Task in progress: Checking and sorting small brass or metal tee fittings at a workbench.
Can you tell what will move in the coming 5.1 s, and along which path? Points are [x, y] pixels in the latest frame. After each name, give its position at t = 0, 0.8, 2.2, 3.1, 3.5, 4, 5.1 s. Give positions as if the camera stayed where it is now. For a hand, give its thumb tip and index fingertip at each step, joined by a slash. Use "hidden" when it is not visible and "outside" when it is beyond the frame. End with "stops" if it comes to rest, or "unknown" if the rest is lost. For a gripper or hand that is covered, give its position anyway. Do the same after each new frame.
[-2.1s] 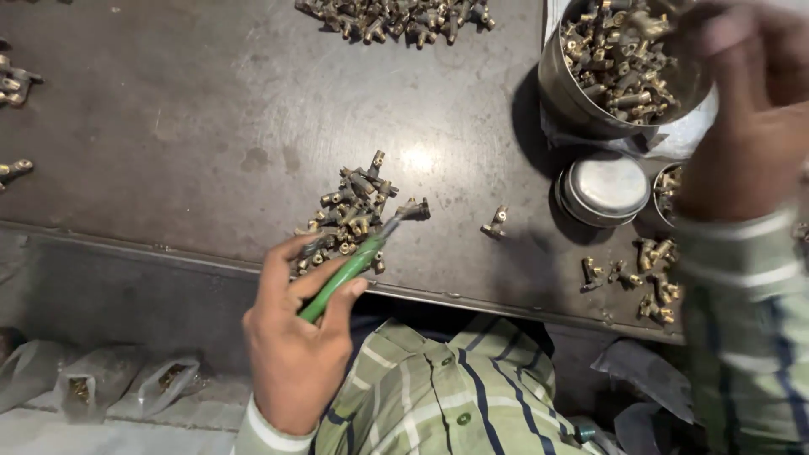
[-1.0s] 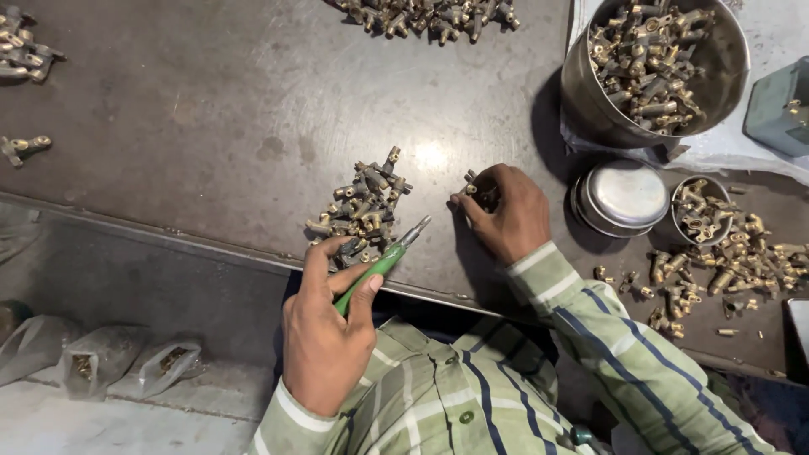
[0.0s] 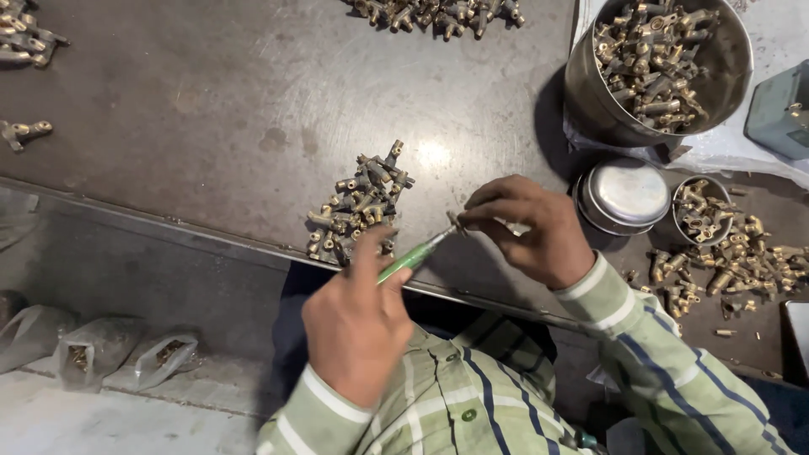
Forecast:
green-handled screwdriver tool: [407, 262] [383, 279] [533, 294] [560, 313] [452, 239] [454, 246] [437, 275]
brass tee fitting: [460, 224] [421, 245] hidden hidden [507, 235] [514, 208] [517, 234]
left hand: [395, 270]/[388, 229] [373, 305]/[364, 259] [442, 306]/[419, 232] [394, 279]/[472, 211] [458, 276]/[417, 215] [423, 271]/[428, 241] [404, 288]/[395, 253]
right hand: [479, 225]/[465, 211] [447, 247]/[429, 239] [518, 247]/[494, 229] [534, 264]/[494, 239] [476, 213]/[459, 209] [543, 190]/[516, 176] [534, 211]/[509, 194]

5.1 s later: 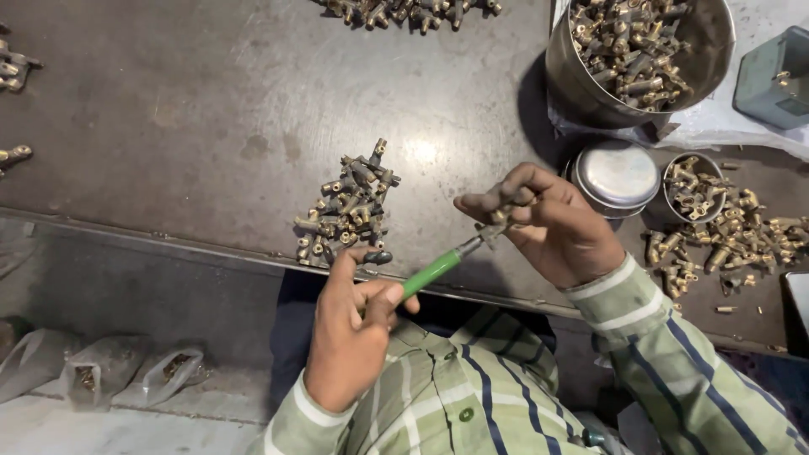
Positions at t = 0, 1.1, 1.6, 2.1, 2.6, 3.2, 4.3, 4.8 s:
green-handled screwdriver tool: [427, 273] [435, 263] [418, 258] [434, 276] [425, 266] [422, 261] [425, 231] [296, 254]
brass tee fitting: [497, 226] [491, 202] [491, 207] [556, 147] [507, 212] [555, 155] hidden hidden
left hand: [394, 289]/[384, 254] [414, 282]/[406, 250] [395, 283]/[386, 251] [405, 285]/[411, 251] [408, 286]/[391, 253] [402, 278]/[380, 230] [409, 243]/[389, 195] [275, 279]/[251, 249]
right hand: [516, 202]/[491, 186] [516, 185]/[499, 179] [536, 170]/[504, 168] [595, 159]/[573, 159] [549, 189]/[508, 199] [596, 149]/[564, 144] [500, 186]/[486, 184] [398, 150]/[399, 137]

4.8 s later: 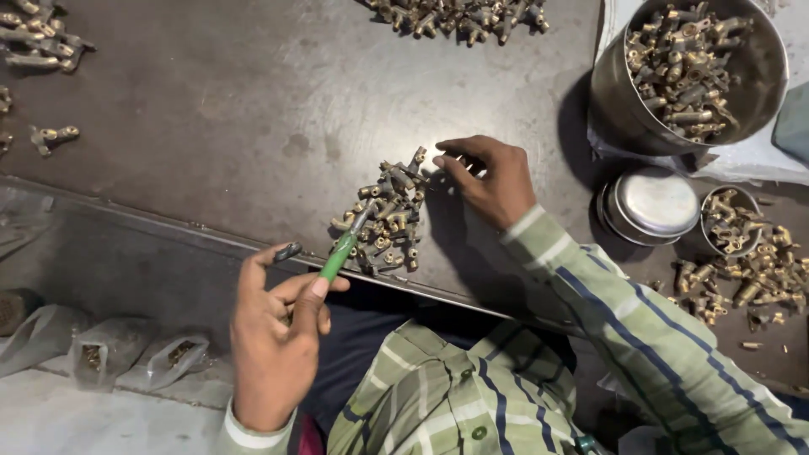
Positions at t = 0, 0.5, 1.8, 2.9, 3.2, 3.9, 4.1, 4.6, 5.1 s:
green-handled screwdriver tool: [338, 257] [401, 249] [460, 289] [594, 345] [603, 338] [447, 264] [480, 266] [467, 267] [457, 279]
brass tee fitting: [416, 161] [478, 176] [534, 232] hidden hidden [537, 220] [577, 197] [530, 218] [526, 229]
left hand: [317, 280]/[294, 248] [388, 262]/[365, 223] [446, 296]/[419, 249] [465, 286]/[519, 218] [483, 294]/[523, 223] [424, 286]/[403, 245] [450, 289]/[445, 257] [434, 284]/[437, 246] [430, 298]/[422, 249]
right hand: [442, 160]/[442, 147] [485, 165]/[481, 158] [544, 209]/[513, 198] [562, 291]/[523, 265] [572, 279]/[525, 258] [566, 205]/[536, 186] [611, 184]/[581, 173] [561, 215]/[537, 190] [545, 223]/[531, 215]

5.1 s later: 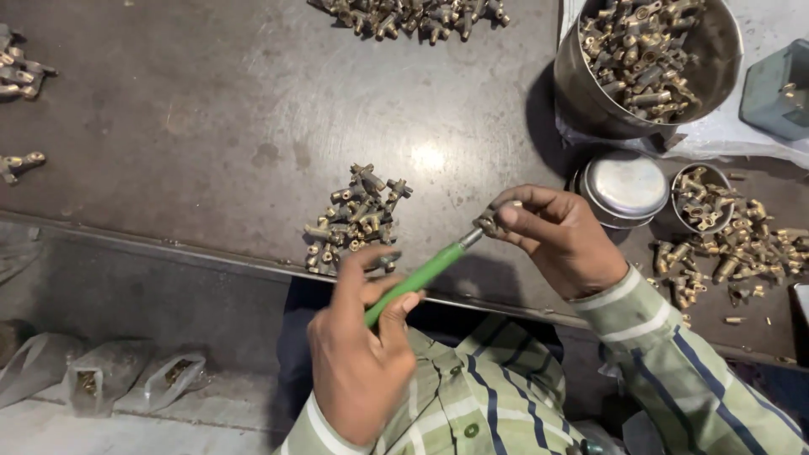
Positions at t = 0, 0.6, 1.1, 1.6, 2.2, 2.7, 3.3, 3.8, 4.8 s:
green-handled screwdriver tool: [423, 274] [448, 262] [442, 270] [452, 282] [440, 275] [432, 265] [364, 284] [362, 278] [391, 269]
brass tee fitting: [496, 220] [510, 214] [513, 208] [513, 226] [526, 224] [596, 136] hidden hidden hidden
brass tee fitting: [398, 190] [398, 190] [398, 190] [398, 190] [398, 190] [398, 190] [398, 188] [406, 198] [456, 215]
left hand: [399, 295]/[387, 247] [435, 279]/[420, 238] [425, 281]/[410, 236] [427, 289]/[422, 255] [426, 293]/[412, 250] [419, 275]/[395, 223] [350, 299]/[326, 267] [350, 291]/[325, 260] [377, 286]/[357, 244]
right hand: [515, 212]/[502, 206] [531, 199]/[517, 192] [535, 208]/[515, 190] [540, 210]/[522, 199] [562, 200]/[534, 197] [633, 136]/[625, 142] [399, 202]/[411, 179] [413, 188]/[420, 177] [467, 225]/[457, 193]

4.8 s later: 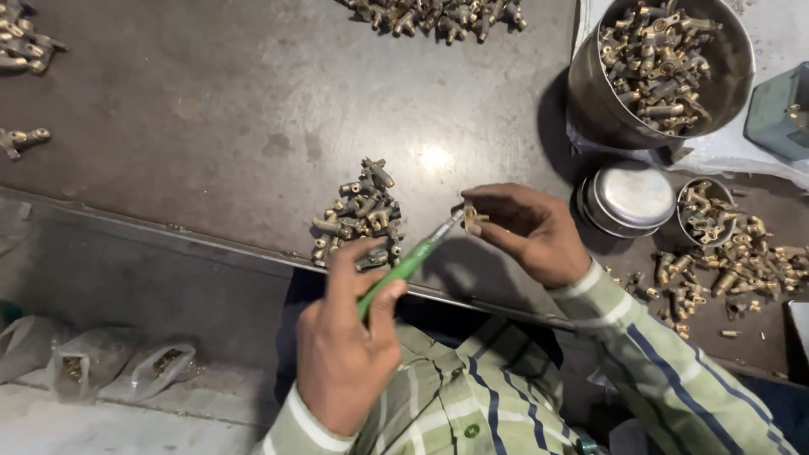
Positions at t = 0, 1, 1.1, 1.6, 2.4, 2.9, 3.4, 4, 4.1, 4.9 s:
green-handled screwdriver tool: [404, 268] [390, 325] [409, 308] [499, 292] [581, 337] [472, 240] [447, 259] [432, 280] [433, 273] [456, 265]
brass tee fitting: [471, 217] [431, 277] [441, 257] hidden hidden [543, 232] [525, 202] [527, 229] [523, 213] [520, 224]
left hand: [390, 285]/[372, 241] [381, 336]/[362, 299] [392, 324]/[377, 285] [466, 303]/[439, 238] [403, 300]/[479, 227] [480, 294]/[439, 222] [410, 293]/[416, 253] [397, 297]/[383, 251] [404, 294]/[396, 247] [441, 279]/[433, 243]
right hand: [477, 229]/[469, 196] [446, 269]/[436, 248] [453, 258]/[439, 241] [513, 266]/[486, 250] [544, 289]/[507, 255] [492, 214]/[480, 213] [555, 184]/[529, 179] [537, 227]/[517, 193] [545, 208]/[523, 186] [537, 208]/[523, 208]

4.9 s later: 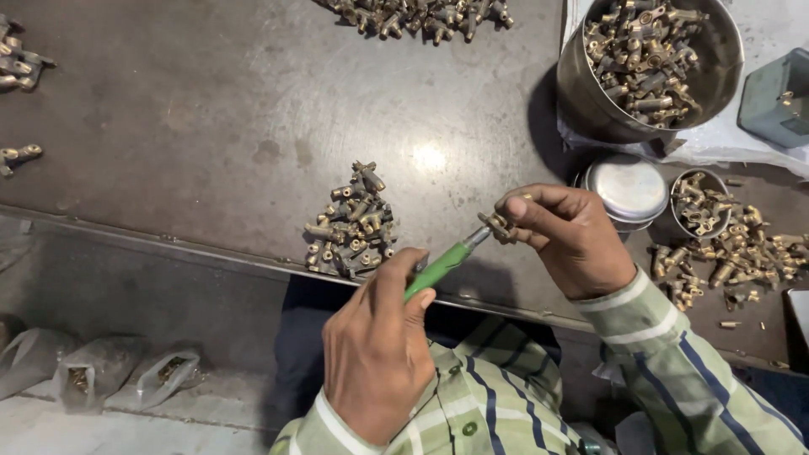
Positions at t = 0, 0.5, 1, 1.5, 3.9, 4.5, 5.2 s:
green-handled screwdriver tool: [437, 269] [436, 283] [439, 291] [434, 276] hidden [290, 258] [386, 255]
brass tee fitting: [501, 225] [520, 229] [555, 180] [520, 223] hidden hidden hidden
brass tee fitting: hidden hidden hidden hidden hidden [362, 176] [450, 213]
left hand: [423, 283]/[414, 248] [415, 291]/[401, 245] [410, 296]/[411, 261] [415, 298]/[400, 264] [136, 308]/[43, 264] [296, 275]/[251, 241] [384, 266]/[357, 216]
right hand: [523, 207]/[509, 207] [545, 222]/[524, 210] [580, 195]/[569, 199] [569, 221]/[529, 210] unknown

